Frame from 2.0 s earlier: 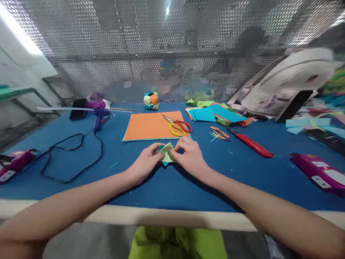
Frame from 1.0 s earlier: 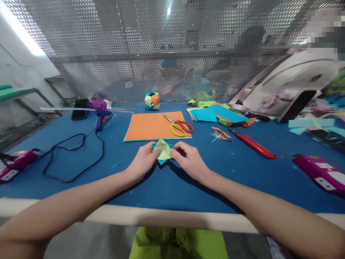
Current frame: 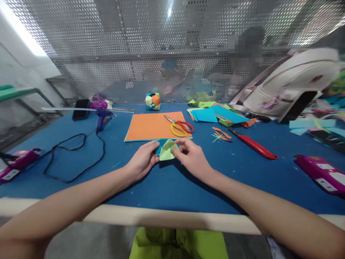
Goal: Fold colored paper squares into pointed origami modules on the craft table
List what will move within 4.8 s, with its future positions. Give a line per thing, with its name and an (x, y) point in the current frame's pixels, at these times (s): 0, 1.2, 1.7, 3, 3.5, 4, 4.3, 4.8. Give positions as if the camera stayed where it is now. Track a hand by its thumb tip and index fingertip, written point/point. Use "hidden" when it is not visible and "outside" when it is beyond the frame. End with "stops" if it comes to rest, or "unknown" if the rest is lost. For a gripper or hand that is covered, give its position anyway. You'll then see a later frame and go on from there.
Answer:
blue and light green origami piece: (167, 150) (164, 151) (166, 154) (169, 161) (169, 158) stops
left hand: (162, 143)/(165, 143) (162, 147)/(163, 141) (166, 150)/(169, 147) (169, 149)/(173, 147) (169, 157)/(172, 146) (168, 155)/(169, 146) (169, 155)/(172, 156) (168, 153)/(167, 158)
right hand: (173, 150)/(173, 146) (171, 153)/(173, 148) (173, 151)/(175, 153) (173, 151)/(174, 153) (174, 150)/(176, 152) (171, 157)/(170, 156) (174, 155)/(173, 154) (173, 155)/(171, 158)

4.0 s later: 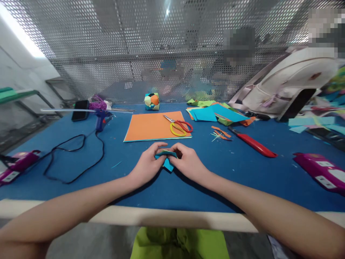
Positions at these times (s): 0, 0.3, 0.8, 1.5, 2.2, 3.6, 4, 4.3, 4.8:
blue and light green origami piece: (168, 158) (170, 158) (169, 158) (165, 156) (137, 147) (120, 140) (117, 141) (117, 139) (104, 136)
blue hot glue gun: (101, 117) (101, 117) (101, 117) (101, 117) (101, 117) hidden (86, 114) (99, 112) (111, 120)
left hand: (167, 155)/(168, 146) (168, 155)/(172, 156) (167, 153)/(167, 158) (167, 149)/(168, 152) (134, 140)/(139, 143) (113, 134)/(122, 135) (112, 134)/(120, 136) (110, 132)/(118, 132) (100, 131)/(105, 135)
right hand: (170, 156)/(169, 156) (174, 155)/(172, 154) (172, 155)/(171, 158) (172, 149)/(176, 155) (113, 127)/(113, 120) unknown

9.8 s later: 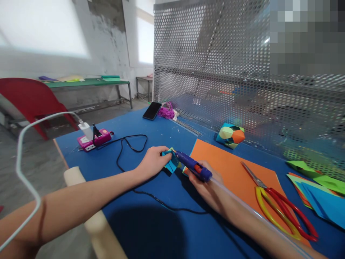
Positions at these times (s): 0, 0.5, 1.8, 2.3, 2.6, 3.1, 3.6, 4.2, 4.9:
blue and light green origami piece: (171, 160) (171, 160) (159, 173) (167, 176) (182, 182) (183, 187) (198, 184) (199, 187) (199, 188)
blue hot glue gun: (194, 166) (194, 165) (182, 148) stops
left hand: (170, 154)/(173, 159) (169, 154)/(172, 158) (160, 165)/(160, 170) (167, 169)/(165, 176) (182, 175)/(182, 180) (187, 180)/(185, 185) (198, 177)/(200, 178) (202, 175)/(201, 178) (202, 176)/(202, 183)
right hand: (188, 171)/(190, 171) (189, 171)/(191, 171) (180, 151)/(179, 148) (199, 160)/(197, 164) (188, 175)/(186, 170) (187, 176)/(186, 178) (203, 174)/(202, 178) (204, 178)/(203, 181) (207, 182)/(203, 181)

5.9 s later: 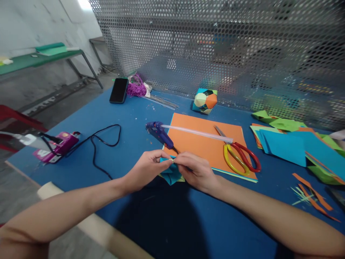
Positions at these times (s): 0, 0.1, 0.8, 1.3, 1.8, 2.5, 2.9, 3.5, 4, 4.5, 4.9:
blue and light green origami piece: (171, 171) (171, 171) (171, 171) (172, 167) (168, 166) (166, 166) (166, 166) (167, 170) (167, 168) (159, 155) (155, 148)
left hand: (174, 161)/(172, 165) (173, 161)/(172, 165) (170, 161)/(172, 164) (169, 157)/(166, 164) (165, 158)/(163, 159) (167, 155)/(169, 160) (166, 155)/(168, 160) (168, 158)/(170, 166) (167, 157)/(169, 164) (161, 147)/(163, 146) (154, 141)/(155, 141)
right hand: (180, 165)/(172, 166) (179, 164)/(173, 163) (175, 163)/(174, 165) (177, 160)/(176, 162) (179, 155)/(175, 158) (170, 158)/(170, 161) (170, 156)/(171, 161) (170, 157)/(172, 163) (172, 155)/(169, 159) (158, 139)/(159, 138) (170, 142)/(170, 141)

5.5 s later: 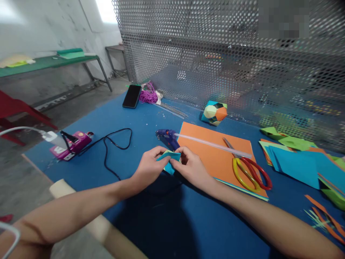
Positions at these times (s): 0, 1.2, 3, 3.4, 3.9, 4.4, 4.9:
blue and light green origami piece: (169, 160) (169, 163) (164, 151) (165, 152) (168, 155) (167, 158) (166, 159)
blue hot glue gun: (168, 138) (168, 138) (167, 131) stops
left hand: (170, 157)/(171, 157) (170, 159)/(171, 159) (166, 150)/(166, 146) (164, 143)/(162, 145) (172, 154)/(168, 152) (170, 149)/(171, 150) (171, 149)/(171, 152)
right hand: (171, 160)/(175, 159) (179, 156)/(175, 161) (167, 137)/(165, 137) (171, 141)/(167, 137) (171, 155)/(171, 152) (174, 152)/(174, 155) (173, 153)/(173, 157)

